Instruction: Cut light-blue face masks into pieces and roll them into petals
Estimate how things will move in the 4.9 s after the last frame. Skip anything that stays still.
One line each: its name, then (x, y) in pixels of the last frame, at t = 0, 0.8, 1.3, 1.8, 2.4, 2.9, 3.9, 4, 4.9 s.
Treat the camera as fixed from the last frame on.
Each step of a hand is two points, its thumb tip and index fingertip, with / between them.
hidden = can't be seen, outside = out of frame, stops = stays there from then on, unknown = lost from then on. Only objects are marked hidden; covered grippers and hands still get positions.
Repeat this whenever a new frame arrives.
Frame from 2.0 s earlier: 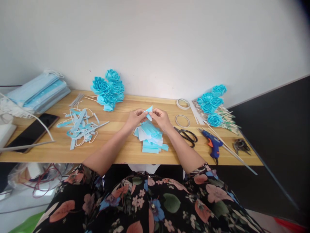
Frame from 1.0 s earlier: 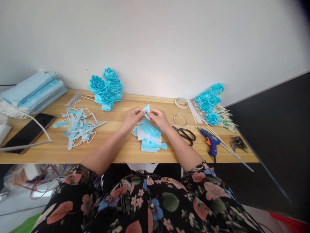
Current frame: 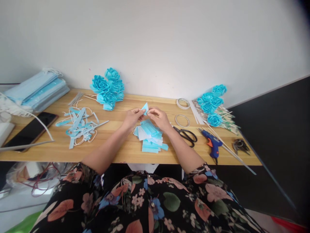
left hand: (147, 109)/(144, 115) (149, 111)/(145, 116) (151, 115)/(147, 119) (151, 115)/(147, 118) (151, 114)/(147, 117) (150, 113)/(146, 116) (150, 112)/(148, 116) (151, 113)/(148, 116) (148, 110)/(145, 112)
right hand: (147, 114)/(148, 115) (148, 113)/(148, 106) (149, 113)/(149, 113) (150, 112)/(148, 113) (151, 112)/(146, 113) (152, 111)/(147, 108) (150, 112)/(150, 113) (150, 112)/(151, 113) (151, 111)/(150, 109)

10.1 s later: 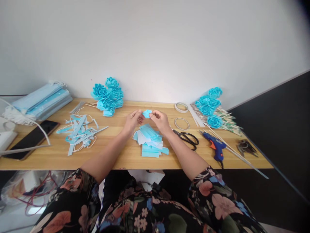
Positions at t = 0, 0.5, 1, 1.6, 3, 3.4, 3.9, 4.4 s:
left hand: (143, 110)/(144, 117) (148, 115)/(145, 118) (146, 116)/(145, 117) (147, 116)/(144, 119) (151, 119)/(148, 122) (151, 118)/(147, 121) stops
right hand: (150, 114)/(151, 118) (149, 115)/(150, 118) (150, 114)/(149, 117) (177, 113)/(175, 112) (165, 115)/(161, 114) (155, 115)/(150, 114) (153, 118)/(149, 117) (152, 119)/(147, 118)

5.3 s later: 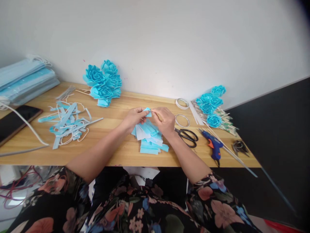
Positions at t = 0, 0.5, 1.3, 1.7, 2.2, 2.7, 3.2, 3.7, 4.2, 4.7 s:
right hand: (154, 113)/(150, 112) (154, 113)/(150, 112) (154, 113)/(149, 112) (155, 112)/(152, 112) (154, 113)/(150, 112) (153, 113)/(149, 112) (152, 114)/(147, 112) (152, 113)/(152, 104) (154, 112)/(154, 103) (154, 111)/(154, 103)

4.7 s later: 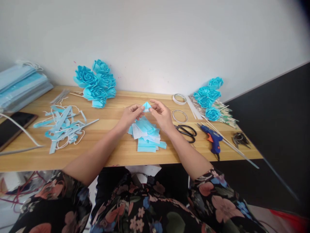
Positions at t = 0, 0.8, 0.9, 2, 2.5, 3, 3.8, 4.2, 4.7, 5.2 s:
left hand: (145, 107)/(143, 113) (148, 113)/(145, 115) (149, 114)/(146, 115) (146, 109)/(143, 115) (147, 111)/(144, 116) (149, 112)/(144, 118) (148, 111)/(145, 114) (147, 110)/(146, 113) (147, 109)/(145, 114) (144, 109)/(144, 113)
right hand: (149, 109)/(149, 100) (149, 109)/(148, 102) (148, 110)/(148, 102) (173, 126)/(171, 126) (175, 123)/(174, 125) (156, 106)/(155, 107) (151, 107)/(147, 107) (151, 107)/(147, 107) (150, 108)/(146, 108) (148, 110)/(144, 110)

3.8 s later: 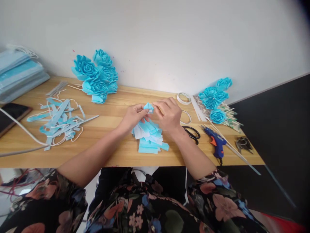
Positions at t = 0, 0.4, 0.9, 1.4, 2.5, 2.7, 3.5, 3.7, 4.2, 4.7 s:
small folded light-blue mask piece: (149, 108) (149, 108) (148, 107) (146, 108) (149, 107) (150, 108) (149, 105) (148, 105) (148, 104) (143, 101)
left hand: (152, 110)/(148, 113) (151, 109)/(149, 112) (151, 108)/(148, 113) (148, 108)/(147, 112) (150, 110)/(147, 112) (151, 110)/(147, 113) (146, 104)/(143, 110) (147, 106)/(144, 109) (145, 103)/(143, 108) (140, 103)/(139, 103)
right hand: (156, 106)/(151, 105) (155, 106)/(151, 106) (154, 106)/(150, 107) (152, 109)/(147, 108) (153, 106)/(150, 98) stops

